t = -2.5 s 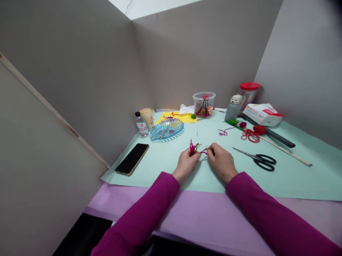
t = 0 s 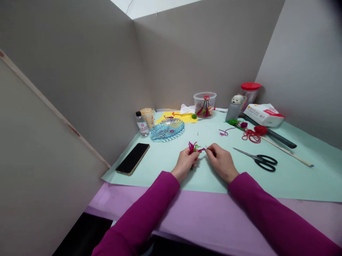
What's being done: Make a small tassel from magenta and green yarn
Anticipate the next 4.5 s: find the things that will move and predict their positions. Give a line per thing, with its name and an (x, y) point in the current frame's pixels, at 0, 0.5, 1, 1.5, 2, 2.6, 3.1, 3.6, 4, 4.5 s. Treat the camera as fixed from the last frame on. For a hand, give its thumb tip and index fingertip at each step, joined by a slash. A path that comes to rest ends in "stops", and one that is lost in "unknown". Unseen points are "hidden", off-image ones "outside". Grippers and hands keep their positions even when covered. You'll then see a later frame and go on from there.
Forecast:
thin metal needle: (206, 147) (203, 150) (207, 149) (202, 150) (201, 152) (203, 150) (207, 147) (214, 142) (202, 151) (202, 152)
right hand: (207, 150)/(208, 153) (205, 152)/(208, 156) (210, 151)/(210, 154) (205, 152)/(206, 156) (203, 155)/(204, 158) (205, 153)/(205, 156) (207, 150)/(208, 152) (215, 146)/(215, 148) (204, 155)/(204, 158) (204, 155)/(204, 158)

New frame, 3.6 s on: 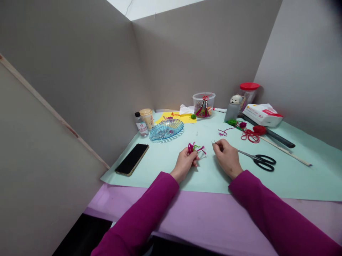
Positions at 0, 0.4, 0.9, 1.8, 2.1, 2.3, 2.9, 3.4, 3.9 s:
thin metal needle: (214, 142) (202, 151) (202, 152) (204, 149) (206, 147) (211, 144) (201, 152) stops
right hand: (215, 145)/(215, 148) (204, 155)/(204, 158) (204, 155)/(204, 158) (204, 151)/(204, 154) (208, 149)/(208, 150) (210, 147)/(210, 150) (204, 155)/(205, 159) stops

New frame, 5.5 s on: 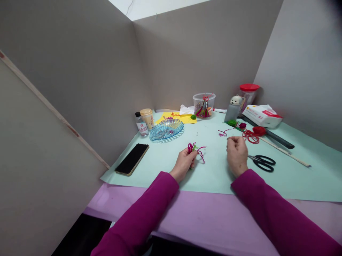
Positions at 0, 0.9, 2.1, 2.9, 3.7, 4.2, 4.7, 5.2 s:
thin metal needle: (228, 139) (211, 144) (203, 152) (203, 152) (205, 148) (205, 149) stops
right hand: (230, 139)/(228, 139) (211, 148)/(210, 149) (205, 155)/(204, 158) (204, 155)/(204, 158) (207, 151)/(206, 153) (207, 152)/(207, 156) stops

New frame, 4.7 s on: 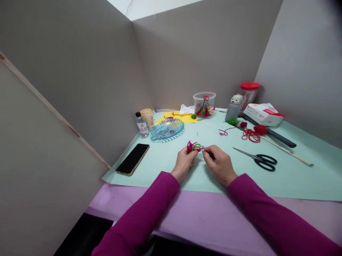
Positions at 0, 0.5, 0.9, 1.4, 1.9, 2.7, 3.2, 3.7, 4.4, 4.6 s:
magenta and green yarn tassel: (192, 147) (193, 149) (195, 150) (195, 150) (191, 150) (192, 148) (192, 150) (195, 150) (198, 152) (199, 153)
thin metal needle: (203, 149) (202, 152) (206, 149) (209, 148) (211, 146) (203, 151) (214, 143) (214, 143) (219, 141) (221, 141)
left hand: (199, 152)/(197, 151) (201, 152)/(199, 151) (202, 154)/(201, 152) (201, 155)/(197, 156) (199, 152)/(192, 156) (200, 151)/(195, 154) (200, 152)/(194, 156) (203, 154)/(199, 156) stops
right hand: (205, 153)/(204, 155) (205, 154)/(205, 157) (207, 152)/(208, 155) (209, 149)/(210, 153) (210, 148)/(211, 153) (205, 153)/(205, 156) (211, 145)/(213, 146) (212, 146)/(215, 151) (216, 143)/(218, 150) (217, 142)/(220, 147)

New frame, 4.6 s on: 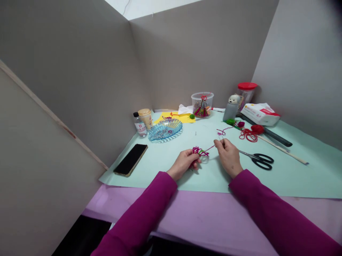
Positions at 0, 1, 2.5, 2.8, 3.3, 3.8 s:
magenta and green yarn tassel: (198, 151) (192, 147) (193, 155) (193, 155) (192, 153) (190, 156)
thin metal needle: (220, 139) (198, 152) (203, 147) stops
left hand: (199, 156)/(198, 157) (198, 151)/(199, 149) (192, 146)/(199, 153) (191, 145)/(199, 154) (192, 150)/(193, 150) (193, 145)/(193, 152)
right hand: (216, 140)/(219, 146) (196, 158)/(202, 160) (200, 154)/(204, 156) (201, 154)/(205, 156) (201, 153)/(207, 156) (200, 153)/(204, 157)

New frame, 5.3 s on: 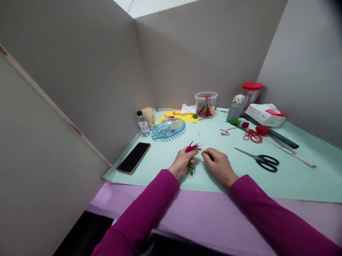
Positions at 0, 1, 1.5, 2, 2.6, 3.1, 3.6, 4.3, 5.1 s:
thin metal needle: (202, 150) (203, 150) (205, 148) (203, 150) (203, 150) (210, 145) (201, 151) stops
right hand: (204, 154)/(203, 159) (205, 154)/(204, 157) (207, 152)/(206, 156) (205, 154)/(203, 157) (204, 154)/(202, 157) (211, 150)/(209, 152) (204, 155)/(203, 158) stops

